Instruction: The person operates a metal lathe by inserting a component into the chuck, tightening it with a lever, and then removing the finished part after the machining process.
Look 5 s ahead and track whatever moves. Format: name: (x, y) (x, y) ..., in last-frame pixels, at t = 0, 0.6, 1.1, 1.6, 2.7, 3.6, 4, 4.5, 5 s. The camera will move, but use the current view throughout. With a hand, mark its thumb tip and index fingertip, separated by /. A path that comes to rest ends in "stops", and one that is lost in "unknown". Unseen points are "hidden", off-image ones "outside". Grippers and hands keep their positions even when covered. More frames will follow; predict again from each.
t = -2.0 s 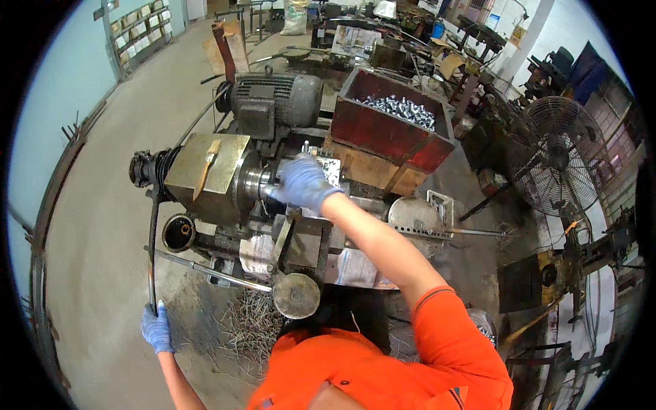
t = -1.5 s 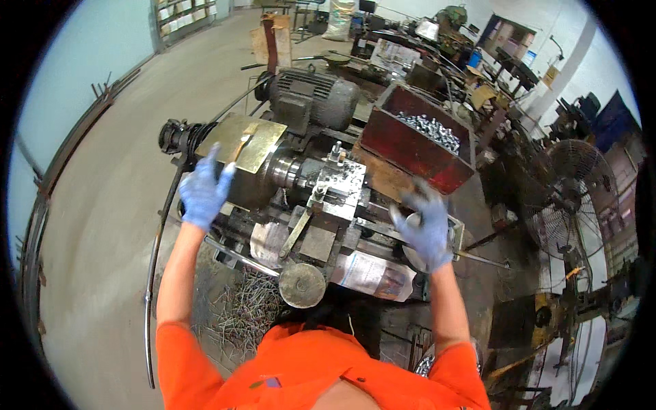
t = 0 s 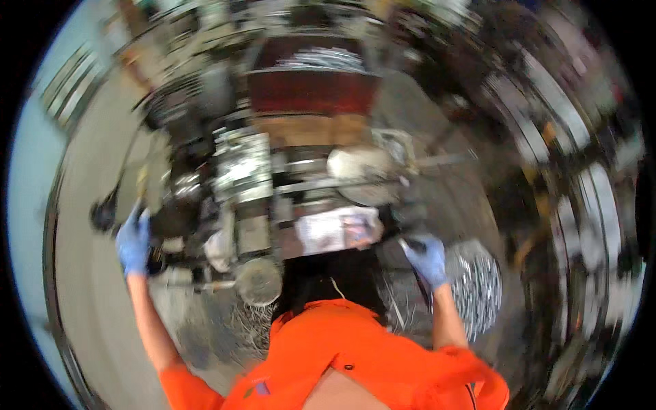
long curved chuck lever: (168, 261) (168, 261) (168, 261) (168, 261) (168, 261) (129, 284) (111, 279) (116, 280) (123, 326)
small shiny metal part: hidden hidden hidden (319, 222) hidden hidden hidden (210, 186) (210, 186)
left hand: (144, 210)/(138, 199) (190, 258)/(186, 256) (191, 259)/(191, 257) (285, 218)/(295, 223) (135, 273)/(135, 273) (164, 350)/(162, 354) (120, 337)/(120, 339) (136, 339)/(144, 347) (202, 283)/(196, 279)
right hand: (402, 244)/(410, 239) (444, 276)/(448, 279) (435, 269)/(444, 276) (324, 250)/(322, 235) (213, 213)/(223, 191) (195, 216)/(207, 192) (193, 211)/(210, 194) (241, 179)/(258, 165) (388, 182)/(395, 177)

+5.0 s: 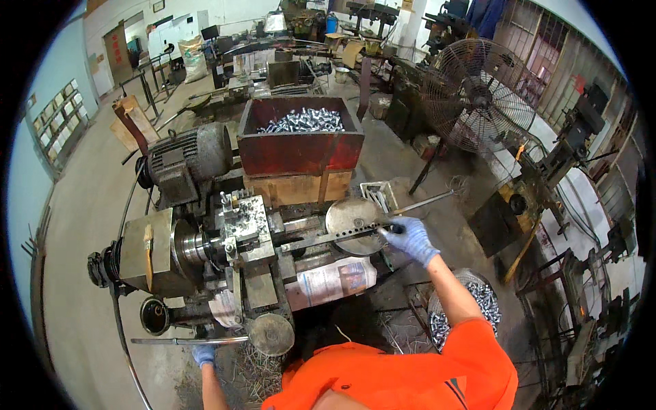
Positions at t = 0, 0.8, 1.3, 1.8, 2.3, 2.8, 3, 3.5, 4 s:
straight steel feed lever: (425, 202) (413, 207) (435, 249) (442, 259) (439, 261) (438, 262) stops
left hand: (204, 340)/(197, 336) (162, 338)/(159, 337) (174, 315)/(170, 319) (172, 315)/(167, 318) stops
right hand: (380, 232)/(385, 227) (416, 214)/(421, 201) (463, 270)/(472, 268) (478, 293)/(487, 290) (476, 295)/(485, 291) (475, 297)/(484, 295) (476, 298)/(484, 296) (475, 300)/(484, 296) (473, 303)/(481, 300)

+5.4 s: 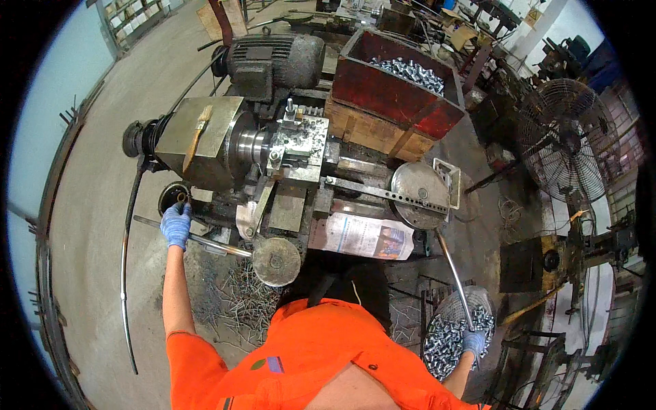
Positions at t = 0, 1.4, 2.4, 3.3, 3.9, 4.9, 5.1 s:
wooden-handled brush: (197, 137) (197, 137) (197, 137) (197, 137) (197, 137) (226, 161) (258, 153)
long curved chuck lever: (125, 251) (125, 251) (125, 251) (125, 251) (143, 235) (132, 259) (132, 259)
straight steel feed lever: (455, 277) (462, 258) (485, 212) stops
small shiny metal part: hidden hidden (265, 151) (265, 151) hidden (417, 162) (420, 198)
left hand: (187, 204)/(182, 205) (187, 206)/(182, 207) (214, 240)/(208, 242) (121, 239)/(120, 238) (151, 266)/(146, 277) (221, 170)/(217, 156) (253, 165)/(250, 157)
right hand: (466, 330)/(474, 334) (471, 279)/(477, 280) (445, 263)/(449, 264) (316, 160)/(324, 148) (249, 166)/(269, 151) (397, 158)/(406, 142) (410, 199)/(416, 187)

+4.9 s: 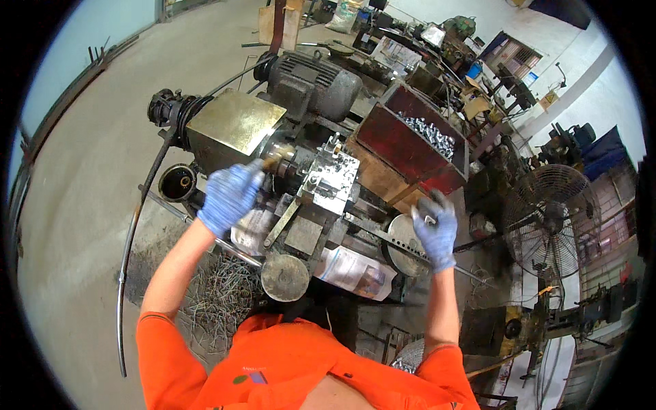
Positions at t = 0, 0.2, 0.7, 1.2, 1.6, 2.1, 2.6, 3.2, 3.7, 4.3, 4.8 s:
wooden-handled brush: (261, 167) (291, 170) (255, 161) (236, 124) stops
small shiny metal part: (428, 218) (420, 249) (435, 276) (455, 332) hidden hidden hidden hidden hidden hidden hidden
small shiny metal part: hidden hidden hidden hidden hidden hidden hidden (401, 322) (338, 259) (330, 223) (294, 169)
left hand: (259, 174)/(258, 160) (287, 180)/(285, 172) (254, 164)/(252, 157) (215, 134)/(211, 121) (219, 203)/(213, 201) (220, 209)/(214, 208) (221, 207)/(217, 204) (282, 213)/(283, 205) (366, 254)/(372, 245) (316, 214)/(324, 210) (114, 247)/(108, 238)
right hand: (413, 211)/(424, 200) (412, 248)/(419, 238) (427, 275)/(432, 269) (450, 324)/(450, 331) (422, 362)/(424, 368) (390, 362)/(399, 367) (387, 360)/(396, 364) (404, 334)/(413, 328) (348, 295)/(359, 275) (325, 250)/(331, 236) (279, 183)/(300, 174)

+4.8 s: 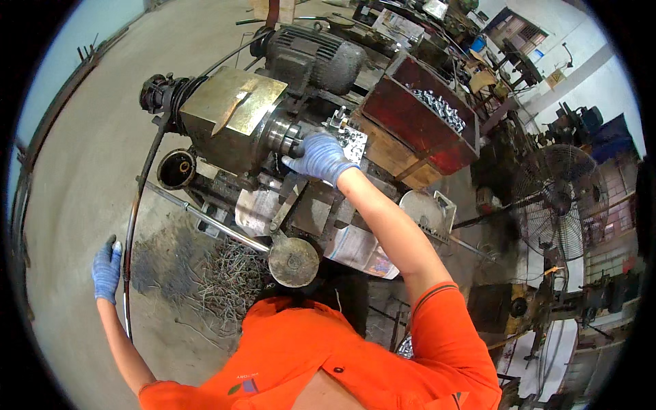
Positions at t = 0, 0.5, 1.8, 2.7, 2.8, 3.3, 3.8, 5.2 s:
long curved chuck lever: (134, 210) (136, 198) (113, 212) stops
straight steel feed lever: (473, 249) (473, 249) (461, 244) (445, 299) (445, 298) (444, 298) stops
lathe carriage with tool block: (346, 146) (346, 146) (346, 146) (329, 150) stops
left hand: (117, 243)/(111, 234) (135, 253)/(127, 248) (185, 216)/(181, 214) (195, 180)/(189, 180) stops
right hand: (284, 162)/(306, 153) (283, 161)/(302, 151) (453, 250)/(464, 243) (446, 342)/(454, 348) (445, 345)/(454, 348) (444, 344)/(453, 349) (444, 345)/(450, 350) (439, 348)/(446, 354)

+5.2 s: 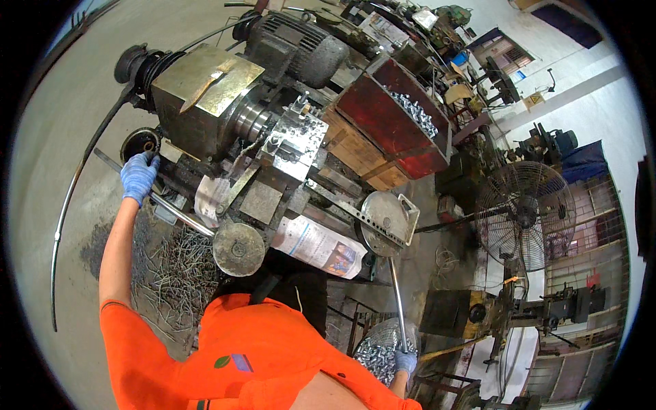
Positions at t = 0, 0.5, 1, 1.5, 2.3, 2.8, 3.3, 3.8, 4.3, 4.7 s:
straight steel feed lever: (398, 302) (397, 304) (395, 304) (395, 304) (395, 303) (410, 284) (432, 242) stops
left hand: (156, 158)/(151, 156) (156, 158)/(150, 156) (155, 158)/(151, 155) (155, 157)/(149, 155) (154, 158)/(146, 156) (155, 159)/(149, 159) (112, 171)/(114, 169) (165, 205)/(158, 205) (154, 208)/(149, 204) (100, 190)/(101, 186)
right hand: (397, 350)/(405, 356) (395, 350)/(404, 355) (393, 353)/(401, 358) (391, 352)/(400, 359) (390, 354)/(398, 358) (412, 305)/(422, 304) (406, 251)/(424, 249) (387, 272)/(392, 272) (285, 202)/(290, 203) (276, 181)/(279, 185)

